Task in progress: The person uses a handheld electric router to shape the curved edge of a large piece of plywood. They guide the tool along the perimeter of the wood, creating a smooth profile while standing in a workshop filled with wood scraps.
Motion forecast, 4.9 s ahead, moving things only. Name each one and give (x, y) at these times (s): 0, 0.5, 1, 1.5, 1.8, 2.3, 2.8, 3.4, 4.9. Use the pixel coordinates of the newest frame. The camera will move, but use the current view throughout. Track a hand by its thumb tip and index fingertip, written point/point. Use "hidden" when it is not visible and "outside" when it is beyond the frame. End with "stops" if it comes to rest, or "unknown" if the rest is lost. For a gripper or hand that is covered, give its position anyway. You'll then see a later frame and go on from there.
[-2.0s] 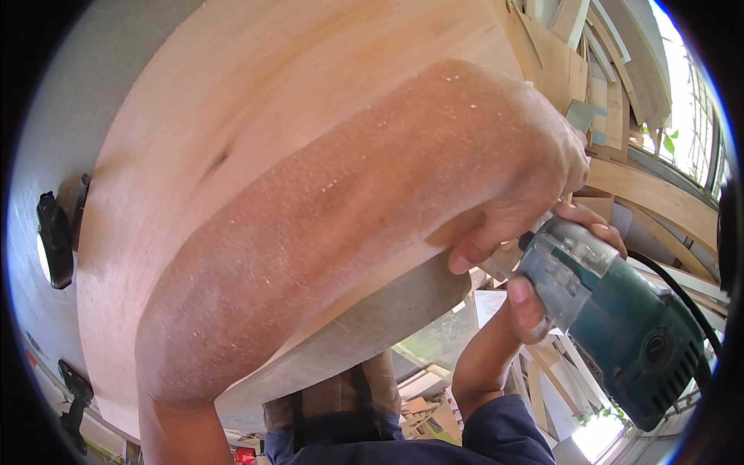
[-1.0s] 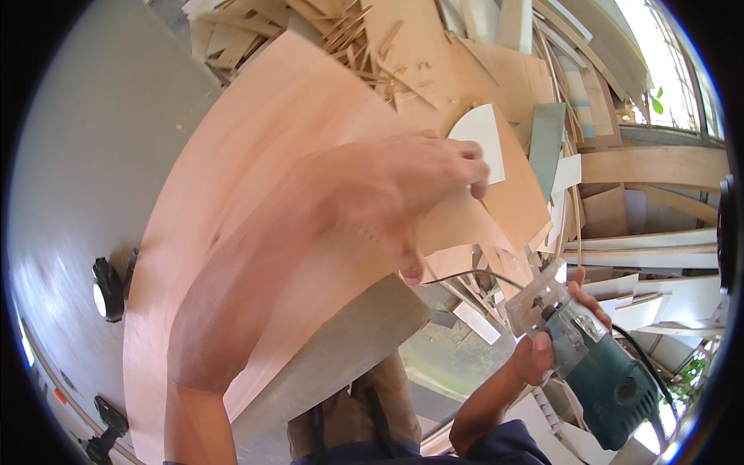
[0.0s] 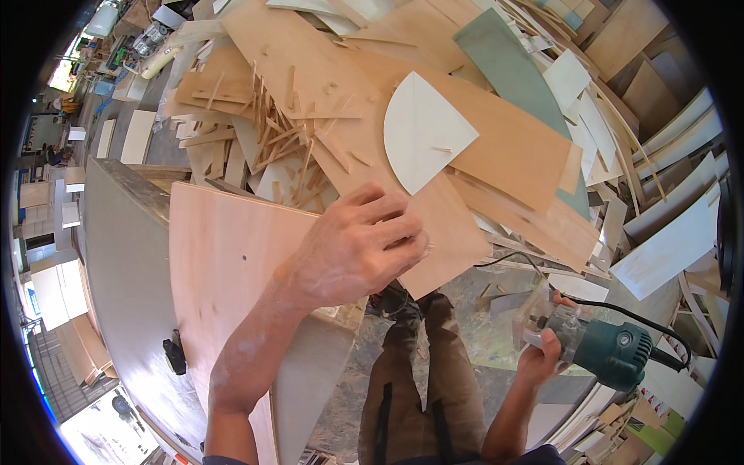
teal handheld trim router with clear base: (593, 345) (589, 336) (584, 342) (580, 348) (580, 358) (582, 361) (600, 356) (552, 301) (525, 275)
left hand: (410, 254)/(420, 240) (404, 250)/(414, 230) (396, 236)/(409, 223) (406, 231)/(416, 220) (408, 227)/(416, 219) (408, 224)/(413, 219) (401, 242)/(422, 203) (426, 262)/(433, 189) (403, 253)/(411, 215)
right hand: (548, 331)/(579, 304) (546, 324)/(578, 294) (542, 329)/(575, 299) (536, 334)/(571, 304) (536, 337)/(575, 305) (531, 336)/(589, 300) (506, 317)/(601, 257) (480, 276)/(519, 172) (470, 263)/(503, 153)

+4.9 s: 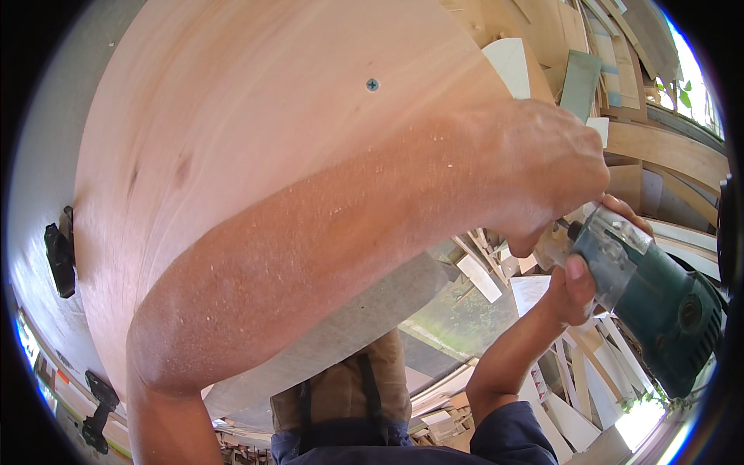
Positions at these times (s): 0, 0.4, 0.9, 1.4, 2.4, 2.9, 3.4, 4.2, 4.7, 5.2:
right hand: (568, 257)/(623, 195) (568, 254)/(633, 205) (566, 258)/(631, 205) (562, 251)/(622, 198) (568, 253)/(623, 198) (564, 253)/(621, 197) (562, 252)/(626, 201) (566, 255)/(619, 191) (568, 259)/(629, 203) (572, 265)/(643, 223)

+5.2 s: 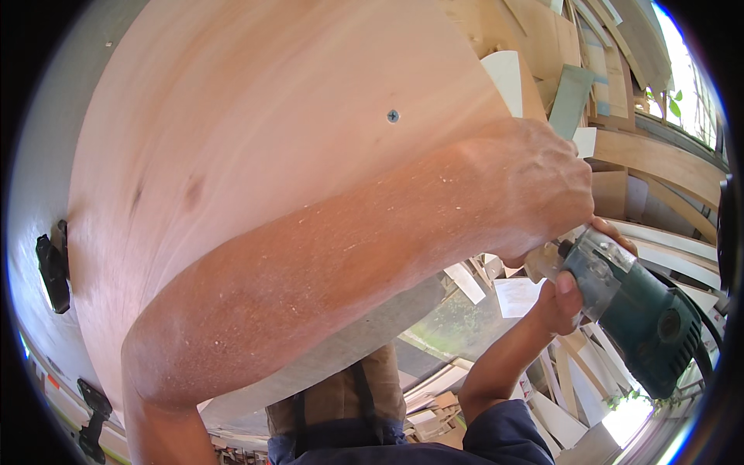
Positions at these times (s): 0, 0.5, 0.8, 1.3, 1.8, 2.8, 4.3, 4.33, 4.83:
left hand: (509, 234)/(532, 199) (514, 236)/(542, 197) (506, 245)/(530, 202) (506, 245)/(529, 204) (508, 242)/(531, 202) (518, 243)/(548, 199) (512, 236)/(531, 206) stops

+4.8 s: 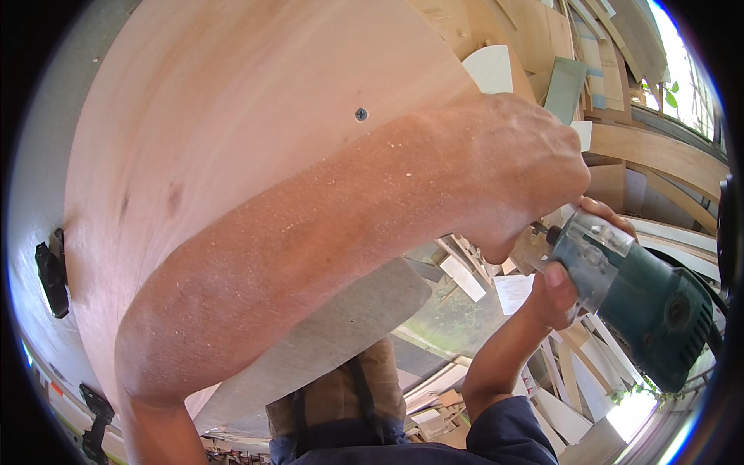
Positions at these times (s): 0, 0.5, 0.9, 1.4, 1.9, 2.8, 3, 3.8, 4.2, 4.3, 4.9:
left hand: (490, 229)/(512, 194) (485, 228)/(509, 187) (490, 232)/(517, 193) (493, 234)/(526, 193) (491, 231)/(521, 191) (488, 224)/(516, 183) (489, 216)/(517, 182) (477, 208)/(522, 170) (479, 209)/(537, 170) (483, 208)/(542, 170) (483, 202)/(544, 165)
right hand: (543, 261)/(623, 211) (540, 260)/(620, 208) (545, 266)/(627, 217) (546, 267)/(628, 218) (547, 266)/(626, 214) (545, 260)/(628, 204) (539, 261)/(625, 202) (540, 260)/(626, 205) (537, 262)/(617, 196) (536, 263)/(623, 196) (547, 272)/(619, 207)

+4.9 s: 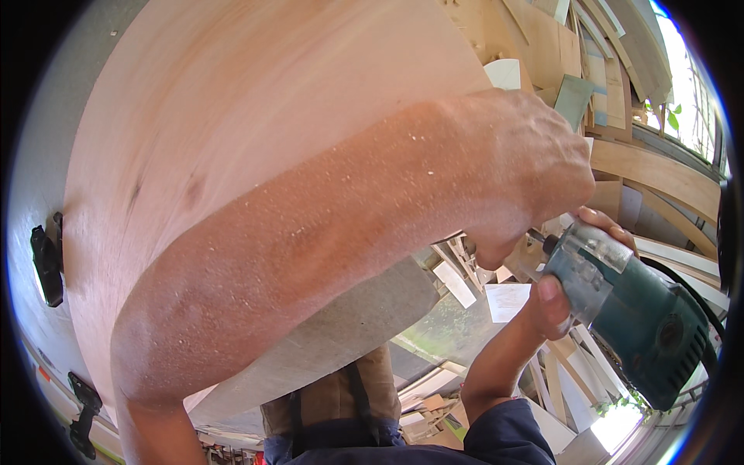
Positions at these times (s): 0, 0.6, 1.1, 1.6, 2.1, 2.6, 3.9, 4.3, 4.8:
teal handheld trim router with clear base: (618, 303) (622, 305) (618, 307) (618, 315) (616, 306) (621, 306) (617, 338) (569, 366) (538, 370)
left hand: (485, 210)/(545, 178) (494, 221)/(560, 182) (490, 237)/(540, 194) (490, 239)/(527, 194) (487, 238)/(536, 191) (493, 230)/(559, 179) (501, 242)/(549, 157) (503, 205)/(540, 185) (521, 223)/(537, 221)
right hand: (542, 279)/(614, 221) (539, 278)/(621, 217) (545, 282)/(619, 224) (531, 286)/(624, 227) (537, 279)/(624, 225) (534, 280)/(626, 220) (546, 313)/(640, 269) (540, 344)/(578, 331) (518, 347)/(544, 343)

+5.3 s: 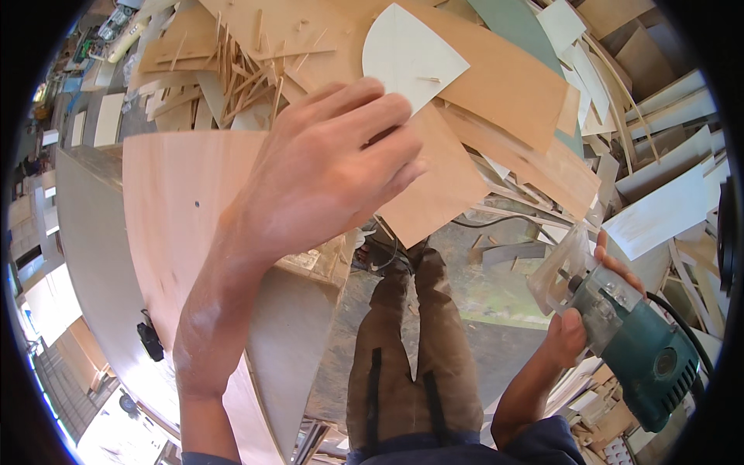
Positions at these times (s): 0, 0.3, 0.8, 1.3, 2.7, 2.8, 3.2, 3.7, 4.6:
teal handheld trim router with clear base: (624, 327) (643, 322) (642, 254) (558, 188) (613, 205) (628, 213) (623, 201) (634, 196) (602, 199)
left hand: (402, 164)/(399, 156) (401, 157)/(395, 145) (379, 187)/(391, 110) (411, 204)/(408, 132) (421, 191)/(427, 146) (421, 191)/(430, 144) (423, 190)/(428, 144) (419, 193)/(411, 150) (407, 203)/(403, 136)
right hand: (566, 311)/(631, 271) (563, 303)/(643, 227) (524, 251)/(588, 115) (439, 208)/(519, 60) (468, 221)/(541, 70) (479, 218)/(547, 65) (498, 216)/(563, 61) (494, 214)/(553, 53) (496, 212)/(557, 51)

